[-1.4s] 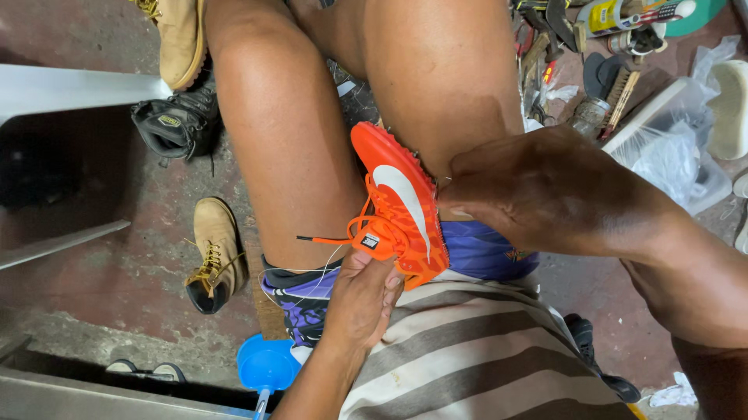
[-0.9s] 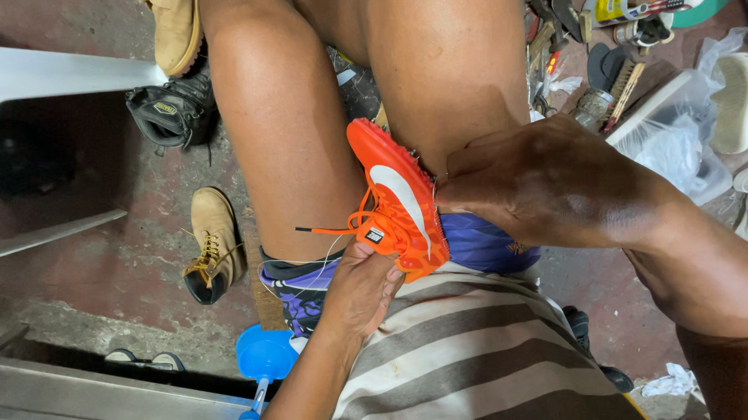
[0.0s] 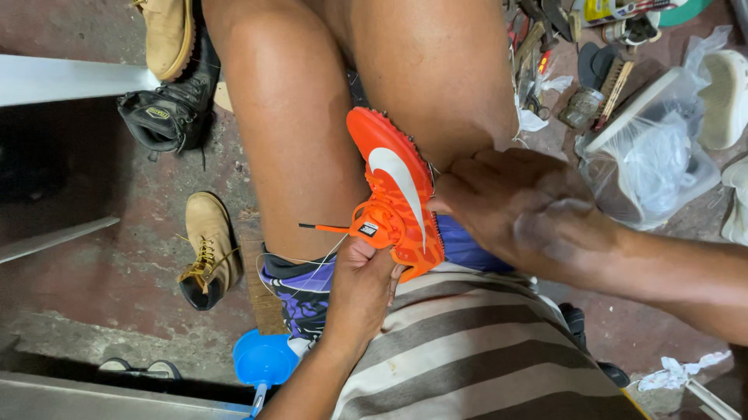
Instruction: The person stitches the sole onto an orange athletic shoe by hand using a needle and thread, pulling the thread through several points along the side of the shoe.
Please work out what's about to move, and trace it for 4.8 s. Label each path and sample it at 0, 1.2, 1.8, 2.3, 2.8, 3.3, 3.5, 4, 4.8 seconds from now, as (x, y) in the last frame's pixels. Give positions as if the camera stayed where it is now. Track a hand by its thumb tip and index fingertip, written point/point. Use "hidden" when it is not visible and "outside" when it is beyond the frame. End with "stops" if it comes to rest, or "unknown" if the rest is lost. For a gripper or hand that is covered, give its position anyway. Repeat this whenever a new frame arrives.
orange spiked athletic shoe: (397, 195) (385, 163) (396, 186) (395, 190) (400, 167) (417, 160) (431, 143) (428, 189) (419, 188)
wooden-handled stitching awl: (436, 194) (465, 189) (489, 223) (488, 213) hidden hidden hidden (491, 199) (481, 191)
white stitching thread: (313, 264) (452, 183) (428, 188) (430, 215) (438, 202) (483, 138) (505, 128) (487, 134) (481, 171)
left hand: (400, 235)/(400, 252) (454, 209)/(444, 189) (403, 230)/(391, 178) (390, 212)/(395, 158) (459, 242)/(441, 144) (478, 227)/(459, 126) (470, 230)/(480, 154) (387, 256)/(367, 236) (336, 281)/(317, 321)
right hand: (443, 215)/(463, 192) (484, 206)/(492, 196) (473, 238)/(468, 226) (460, 224)/(462, 213) (475, 192)/(478, 177) (509, 212)/(499, 187) (490, 212)/(479, 182) (436, 219)/(467, 148) (432, 213)/(454, 148)

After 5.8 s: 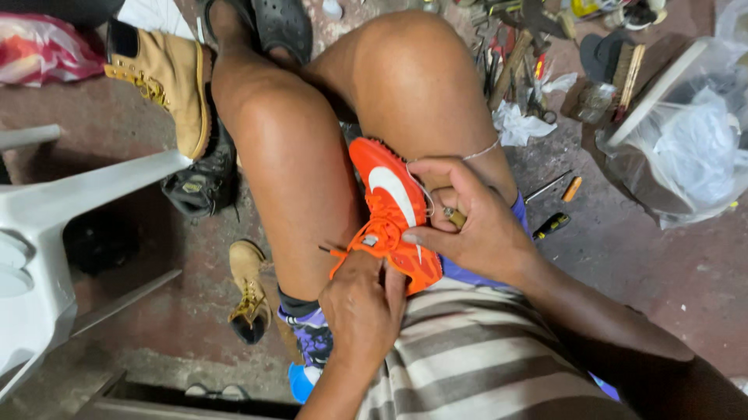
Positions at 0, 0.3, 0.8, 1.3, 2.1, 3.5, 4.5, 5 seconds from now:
orange spiked athletic shoe: (394, 216) (401, 237) (403, 238) (396, 239) (397, 235) stops
wooden-handled stitching awl: (452, 215) (459, 233) (457, 247) (446, 244) hidden (482, 207) (436, 219) (450, 238)
white stitching thread: (435, 189) (449, 161) (447, 171) (441, 174) (437, 175) (430, 232) (454, 174) (445, 206)
left hand: (395, 258)/(386, 257) (399, 279)/(393, 284) (400, 273)/(395, 268) (396, 273)/(379, 296) (391, 268)/(375, 285) (396, 279)/(380, 270) (397, 285)/(391, 276) (406, 270)/(408, 249)
right hand: (409, 242)/(410, 174) (418, 257)/(418, 191) (418, 262)/(421, 201) (409, 267)/(412, 205) (456, 286)/(435, 202) (454, 227)/(465, 236) (402, 209)/(421, 224) (517, 191)/(497, 192)

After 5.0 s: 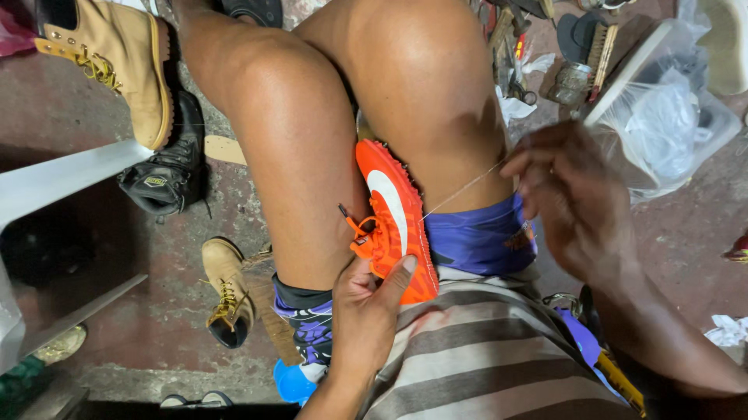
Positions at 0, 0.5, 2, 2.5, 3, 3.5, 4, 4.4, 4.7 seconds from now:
orange spiked athletic shoe: (396, 222) (398, 221) (388, 218) (392, 201) (393, 206) (394, 208) (394, 205) (396, 205) (394, 199)
wooden-handled stitching awl: (460, 223) (476, 242) (420, 211) hidden hidden hidden hidden hidden hidden
white stitching thread: (464, 189) (451, 163) stops
right hand: (533, 170)/(511, 172) (455, 234)/(436, 212) (462, 242)/(419, 206) (466, 227)/(437, 199) (469, 235)/(437, 196) (468, 226)/(434, 195) (474, 241)/(430, 192) (476, 230)/(427, 185) (481, 249)/(440, 188)

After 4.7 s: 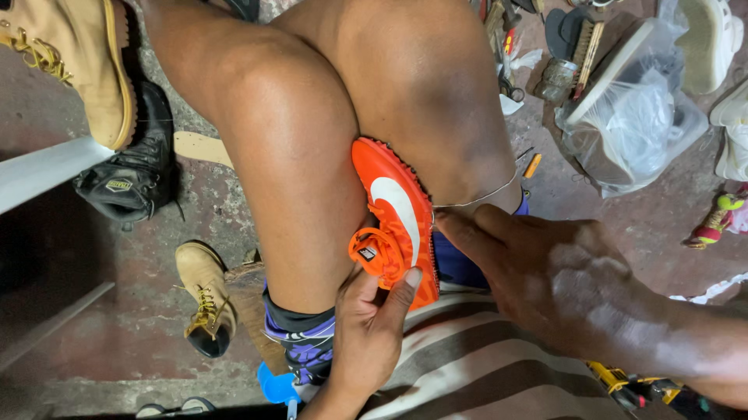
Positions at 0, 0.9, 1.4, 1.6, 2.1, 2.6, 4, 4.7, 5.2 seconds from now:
orange spiked athletic shoe: (396, 223) (393, 219) (408, 242) (408, 237) (403, 240) (399, 249) (404, 244) (398, 243) (397, 245)
wooden-handled stitching awl: hidden hidden (462, 234) (489, 224) (492, 231) (447, 247) hidden hidden (508, 196)
white stitching thread: (479, 199) (479, 199) (300, 323) (333, 316) (301, 367) (321, 333) (330, 325) (448, 212) (462, 217)
left hand: (416, 275)/(416, 249) (415, 273)/(412, 252) (236, 355)/(243, 350) (309, 331)/(296, 319) (336, 411)/(338, 403) (406, 287)/(412, 312) (402, 286)/(405, 301) (399, 279)/(408, 293) (385, 304)/(395, 282)
right hand: (490, 278)/(449, 214) (451, 240)/(449, 229) (466, 236)/(460, 223) (467, 231)/(463, 221) (462, 240)/(456, 225) (465, 259)/(450, 244) (465, 258)/(457, 250) (445, 253)/(495, 230) (494, 205)/(531, 192)

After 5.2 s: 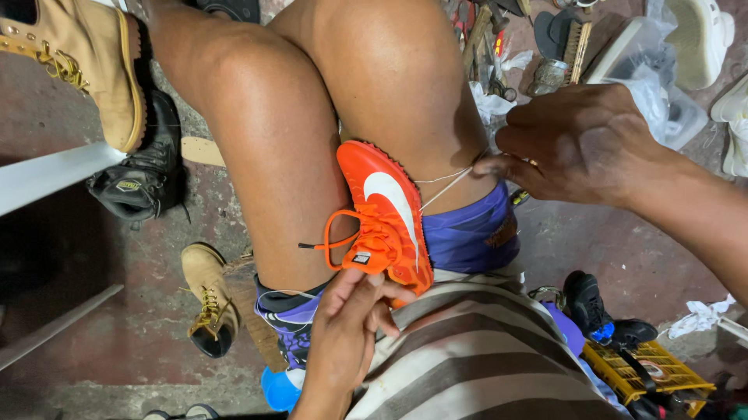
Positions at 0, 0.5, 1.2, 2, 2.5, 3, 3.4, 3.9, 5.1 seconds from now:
orange spiked athletic shoe: (387, 219) (387, 188) (385, 173) (386, 171) (388, 217) (391, 219) (384, 204) (408, 223) (394, 233)
wooden-handled stitching awl: (489, 165) (480, 190) (484, 196) (480, 197) (456, 192) (483, 224) hidden hidden (450, 229)
white stitching thread: (446, 188) (449, 187) (439, 194) (439, 202) (427, 215) (437, 229) (475, 172) (451, 180) (455, 174)
left hand: (375, 276)/(386, 256) (444, 236)/(426, 209) (434, 207)/(425, 188) (430, 207)/(425, 190) (396, 226)/(401, 212) (379, 247)/(387, 199) (422, 263)/(411, 173) (449, 258)/(426, 161) (330, 301)/(317, 312)
right hand: (474, 173)/(511, 161) (478, 213)/(508, 194) (452, 206)/(450, 195) (453, 209)/(451, 195) (446, 206)/(430, 164) (457, 240)/(453, 236) (423, 247)/(425, 239) (528, 199)/(524, 164) (403, 256)/(412, 196)

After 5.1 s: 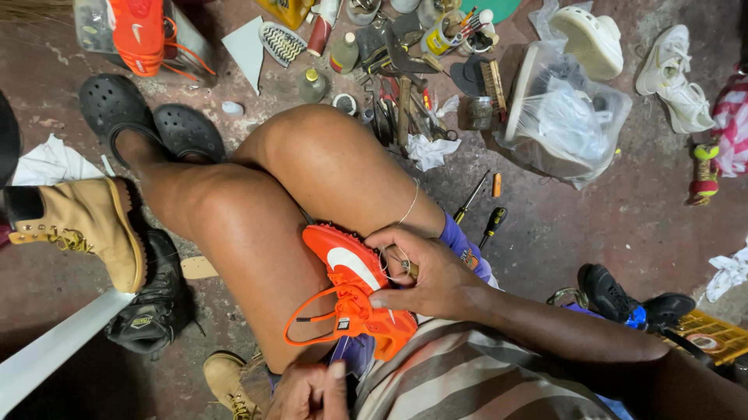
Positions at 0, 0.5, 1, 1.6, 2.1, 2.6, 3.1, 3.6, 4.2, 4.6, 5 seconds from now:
wooden-handled stitching awl: (408, 267) (407, 267) (404, 263) (407, 272) (401, 267) (383, 258) (384, 253) (386, 252) hidden hidden hidden
white stitching thread: (403, 216) (411, 220) (404, 216) (406, 222) (400, 224) (415, 213) (419, 214) (421, 215) (398, 205) (410, 195) (419, 233)
left hand: (333, 362)/(324, 377) (336, 358)/(323, 358) (362, 346)/(346, 326) (361, 321)/(359, 315) (363, 321)/(366, 313) (368, 319)/(374, 324) (351, 327)/(352, 352) (355, 338)/(342, 339) (370, 315)/(368, 319) (383, 335)/(374, 315) (390, 297)/(384, 286)
right hand: (375, 304)/(368, 249) (378, 303)/(373, 255) (375, 298)/(369, 247) (383, 306)/(369, 242) (417, 310)/(388, 228) (367, 302)/(364, 231) (369, 292)/(377, 243) (387, 290)/(393, 253) (348, 266)/(368, 266) (356, 250)/(370, 255) (454, 189)/(432, 204)

